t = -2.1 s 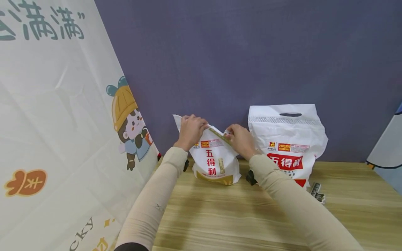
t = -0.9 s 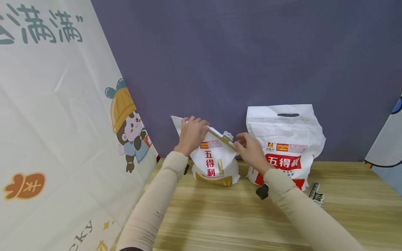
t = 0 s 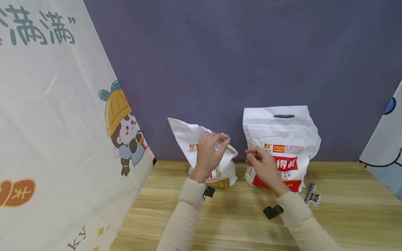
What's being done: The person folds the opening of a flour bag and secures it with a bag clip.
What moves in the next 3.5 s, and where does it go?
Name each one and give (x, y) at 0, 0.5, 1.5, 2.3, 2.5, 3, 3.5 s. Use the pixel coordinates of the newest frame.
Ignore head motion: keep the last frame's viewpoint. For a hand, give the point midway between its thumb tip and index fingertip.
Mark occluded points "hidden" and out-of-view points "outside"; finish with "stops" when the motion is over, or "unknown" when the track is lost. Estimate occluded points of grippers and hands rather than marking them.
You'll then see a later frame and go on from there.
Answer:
left hand: (230, 140) (239, 154) (257, 166) (279, 164) (282, 157) (292, 134) (307, 116)
right hand: (249, 154) (264, 156) (309, 149) (329, 151) (329, 151) (326, 146) (323, 142)

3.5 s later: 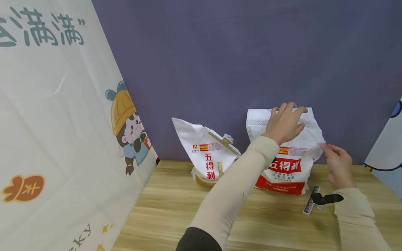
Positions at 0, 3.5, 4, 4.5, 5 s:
left hand: (311, 117) (304, 113) (302, 113) (299, 113) (299, 114)

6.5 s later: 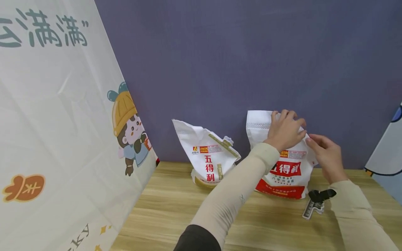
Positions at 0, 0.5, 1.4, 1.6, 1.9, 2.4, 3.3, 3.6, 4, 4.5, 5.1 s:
left hand: (310, 129) (306, 127) (302, 126) (302, 126) (301, 125) (301, 125) (298, 124) stops
right hand: (312, 137) (311, 138) (312, 143) (313, 144) (315, 146) (317, 149) (320, 155) (320, 155) (320, 155) (320, 154) (321, 158)

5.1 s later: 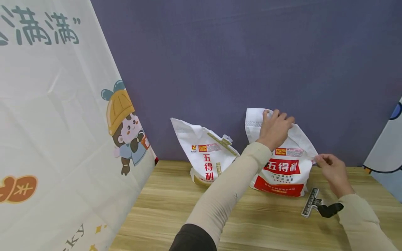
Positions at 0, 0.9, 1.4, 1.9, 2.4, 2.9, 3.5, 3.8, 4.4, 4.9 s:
black and white bag clip: (312, 202) (312, 202) (310, 197) (313, 197) (317, 196) (325, 183) (336, 166) (336, 159) (331, 148) (327, 143)
right hand: (322, 158) (325, 188) (322, 203) unknown

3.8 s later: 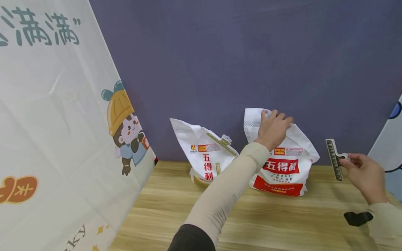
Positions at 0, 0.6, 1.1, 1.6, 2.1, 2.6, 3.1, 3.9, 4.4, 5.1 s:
black and white bag clip: (335, 160) (331, 149) (327, 144) (324, 141) (319, 139) (312, 138) (310, 139) (307, 141) stops
right hand: (353, 159) (347, 147) (342, 141) (337, 137) (331, 135) (324, 135) (321, 135) (318, 137) stops

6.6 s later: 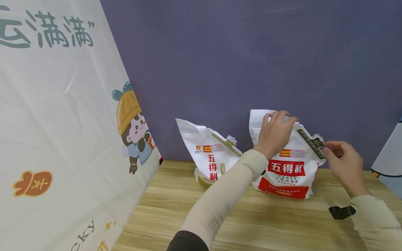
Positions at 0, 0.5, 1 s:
left hand: (298, 122) (287, 140) (266, 160)
right hand: (329, 147) (316, 155) (303, 161)

